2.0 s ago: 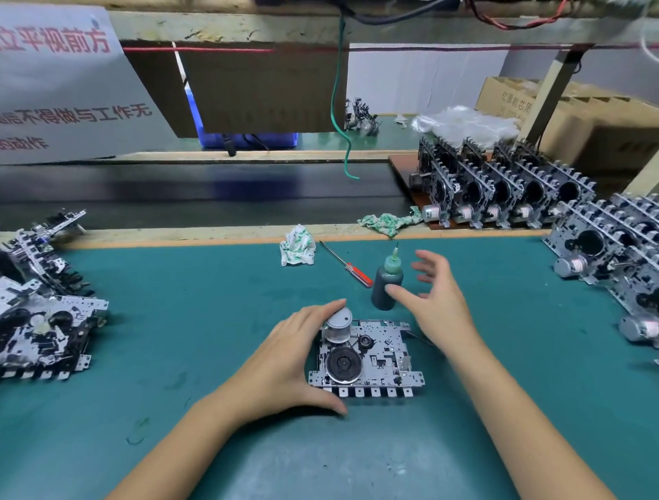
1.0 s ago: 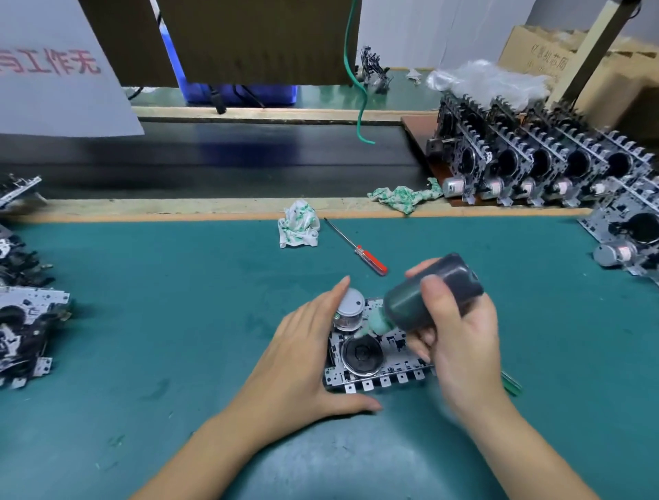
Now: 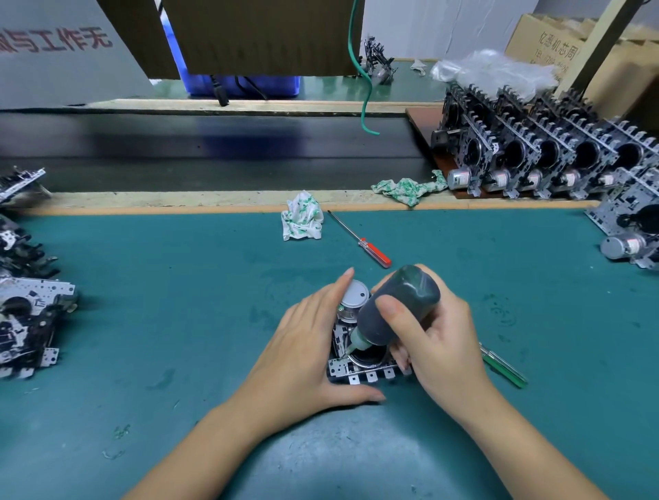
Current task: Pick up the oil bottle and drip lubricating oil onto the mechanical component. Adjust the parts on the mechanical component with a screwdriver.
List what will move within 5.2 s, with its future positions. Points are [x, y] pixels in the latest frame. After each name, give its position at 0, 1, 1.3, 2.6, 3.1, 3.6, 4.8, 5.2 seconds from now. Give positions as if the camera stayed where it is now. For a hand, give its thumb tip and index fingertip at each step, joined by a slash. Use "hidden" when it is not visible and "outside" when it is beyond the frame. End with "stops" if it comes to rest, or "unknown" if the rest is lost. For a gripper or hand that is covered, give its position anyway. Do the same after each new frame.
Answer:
metal cassette mechanism with motor: [368, 347] [355, 288] [347, 306] [382, 318] [388, 338] [368, 347] [341, 337] [342, 336]
dark oil bottle with green nozzle: [394, 308] [542, 254] [450, 287] [467, 239] [438, 266] stops
green-handled screwdriver: [491, 359] [491, 359] [491, 359] [491, 359] [491, 359] hidden [434, 369] [436, 385]
left hand: [394, 404]/[360, 267] [381, 270]/[405, 260] [367, 312]/[353, 315] [347, 275]/[357, 272] [377, 296]/[361, 276] [367, 322]/[368, 302] [303, 279]/[373, 308] [304, 279]/[374, 310]
right hand: [380, 296]/[384, 301] [604, 214]/[531, 224] [465, 263]/[428, 265] [455, 246]/[476, 231] [437, 254]/[478, 231] [381, 385]/[369, 295] [383, 327]/[405, 374] [377, 344]/[411, 391]

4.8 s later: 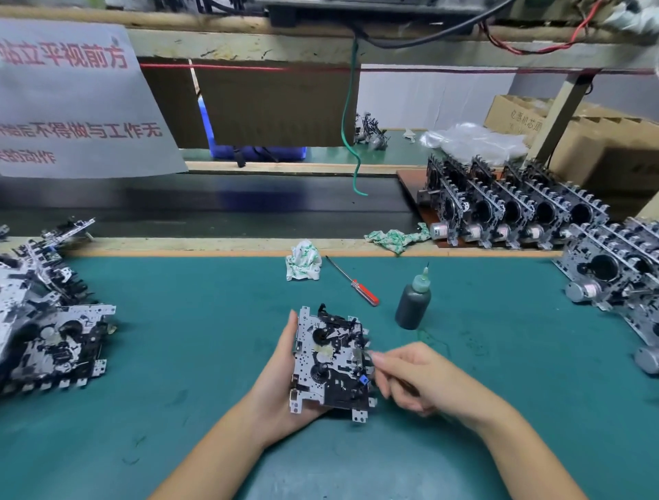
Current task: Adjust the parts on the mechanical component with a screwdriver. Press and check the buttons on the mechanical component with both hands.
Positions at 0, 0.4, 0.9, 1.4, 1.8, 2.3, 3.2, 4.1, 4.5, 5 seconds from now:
metal cassette mechanism with motor: [332, 363] [333, 363] [336, 365] [338, 358] [332, 391] [354, 398] [351, 387] stops
green-handled screwdriver: [407, 388] [410, 402] [419, 406] [433, 411] [425, 358] stops
left hand: [301, 311]/[360, 339] [302, 311]/[361, 341] [308, 312]/[358, 339] [292, 303]/[359, 339] [314, 311]/[369, 366] [316, 356]/[296, 389] [345, 440]/[285, 439] [344, 467]/[297, 429] [331, 431]/[281, 437] [348, 455]/[290, 435]
right hand: [366, 353]/[384, 393] [362, 368]/[388, 409] [358, 365]/[411, 419] [385, 338]/[394, 390] [372, 404]/[366, 334] [382, 439]/[412, 412] [372, 430]/[415, 422] [380, 424]/[422, 417] [375, 438]/[419, 424] [373, 431]/[418, 430]

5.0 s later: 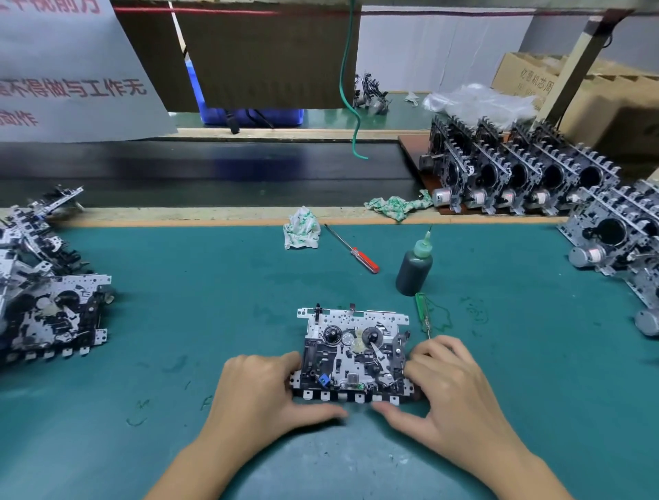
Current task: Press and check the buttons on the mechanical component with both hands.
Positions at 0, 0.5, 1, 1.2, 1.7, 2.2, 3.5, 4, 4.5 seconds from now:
metal cassette mechanism with motor: [353, 355] [356, 363] [353, 362] [351, 362] [352, 379] [373, 383] [375, 383] [397, 374] outside
left hand: [348, 415]/[290, 397] [337, 422]/[283, 413] [340, 435]/[271, 411] [319, 372]/[285, 401] [311, 331]/[281, 403] [382, 358]/[397, 337] [379, 347]/[395, 339] [376, 341]/[369, 340] outside
right hand: [372, 393]/[417, 391] [381, 395]/[423, 389] [376, 396]/[421, 394] [383, 380]/[419, 398] [393, 341]/[430, 402] [376, 392]/[373, 353] [399, 395]/[417, 380] [382, 351]/[420, 362] [649, 234]/outside

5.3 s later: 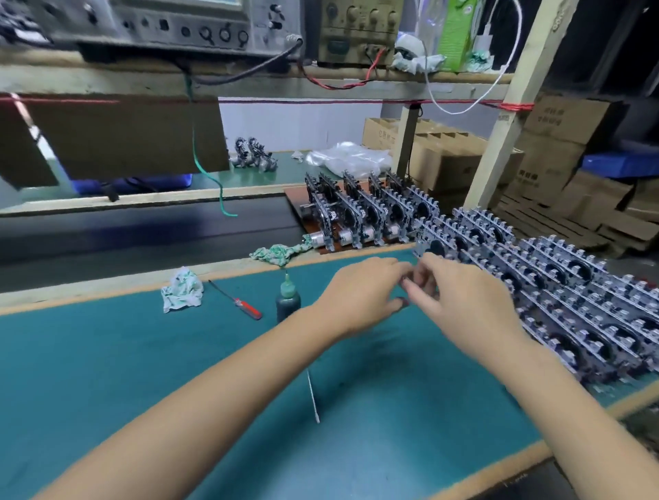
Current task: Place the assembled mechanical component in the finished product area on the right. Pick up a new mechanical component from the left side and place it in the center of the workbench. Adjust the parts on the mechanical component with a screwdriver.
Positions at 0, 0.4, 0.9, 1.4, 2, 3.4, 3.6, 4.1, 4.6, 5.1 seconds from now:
metal cassette mechanism with motor: outside outside outside outside [193, 371] [213, 410] [211, 418] [190, 380] [186, 393] [191, 389]
green-handled screwdriver: [311, 381] [311, 381] [311, 381] [311, 381] [311, 381] [311, 381] [311, 381] [311, 381] [302, 366] [287, 383]
left hand: [406, 294]/[409, 278] [34, 455]/[47, 458] outside outside [180, 379]/[211, 378] [203, 483]/[194, 356] outside/[197, 358] [119, 365]/[234, 362] [146, 340]/[236, 349] [163, 343]/[229, 348]
right hand: [400, 279]/[420, 285] [67, 458]/[91, 447] outside outside [276, 327]/[254, 345] [220, 458]/[227, 347] [230, 479]/[217, 348] [189, 449]/[166, 415] [318, 358]/[282, 362] [250, 344]/[249, 357]

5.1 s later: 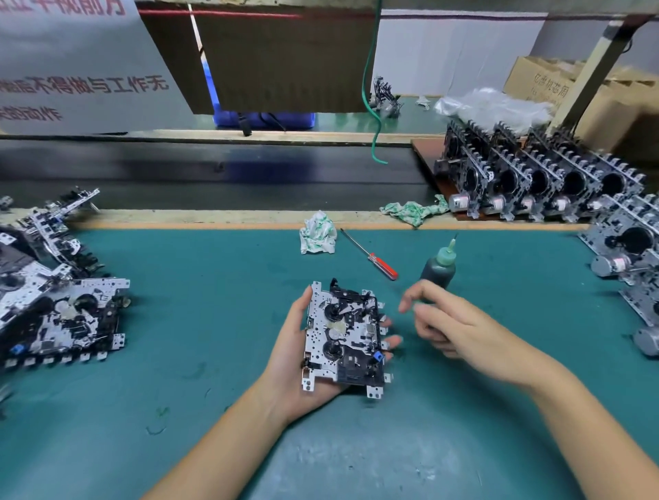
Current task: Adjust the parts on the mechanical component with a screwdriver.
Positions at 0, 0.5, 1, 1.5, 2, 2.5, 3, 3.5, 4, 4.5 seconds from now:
metal cassette mechanism with motor: [346, 338] [345, 339] [346, 339] [348, 339] [350, 339] [351, 341] [349, 329] [345, 358] [371, 389] [373, 380]
green-handled screwdriver: [444, 358] [432, 377] [433, 379] [442, 386] [451, 386] [459, 389] [454, 369] [449, 349] stops
left hand: [324, 287]/[379, 306] [329, 289]/[380, 314] [327, 288]/[379, 312] [314, 288]/[376, 313] [320, 288]/[376, 314] [318, 288]/[377, 318] [287, 274]/[374, 305] [331, 287]/[392, 333] [304, 281]/[369, 369] [381, 449]/[310, 437]
right hand: [408, 308]/[406, 321] [380, 335]/[394, 367] [376, 342]/[398, 382] [377, 339]/[405, 387] [375, 338]/[424, 383] [374, 342]/[432, 384] [426, 295]/[416, 319] [392, 375]/[390, 333] [403, 431]/[443, 398] [401, 419]/[447, 415]

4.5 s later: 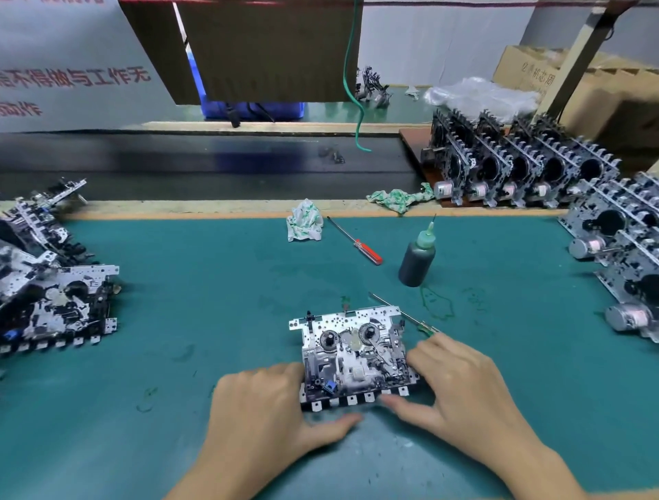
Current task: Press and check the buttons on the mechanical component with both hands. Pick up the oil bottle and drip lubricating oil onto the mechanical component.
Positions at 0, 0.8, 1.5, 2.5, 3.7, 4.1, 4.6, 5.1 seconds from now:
metal cassette mechanism with motor: [354, 357] [355, 355] [363, 354] [364, 352] [355, 342] [360, 308] stops
dark oil bottle with green nozzle: [418, 259] [418, 259] [418, 259] [418, 259] [418, 259] [418, 259] [456, 291] [463, 323]
left hand: [360, 418]/[294, 410] [353, 417]/[286, 401] [338, 399]/[291, 400] [357, 397]/[296, 399] [360, 394]/[307, 394] [375, 361]/[318, 357] [369, 359]/[319, 365] [371, 355]/[318, 356]
right hand: [380, 392]/[425, 388] [376, 397]/[426, 397] [386, 401]/[430, 392] [382, 411]/[432, 399] [378, 375]/[407, 359] [404, 269]/[439, 241] [432, 293]/[451, 269] [466, 300]/[466, 322]

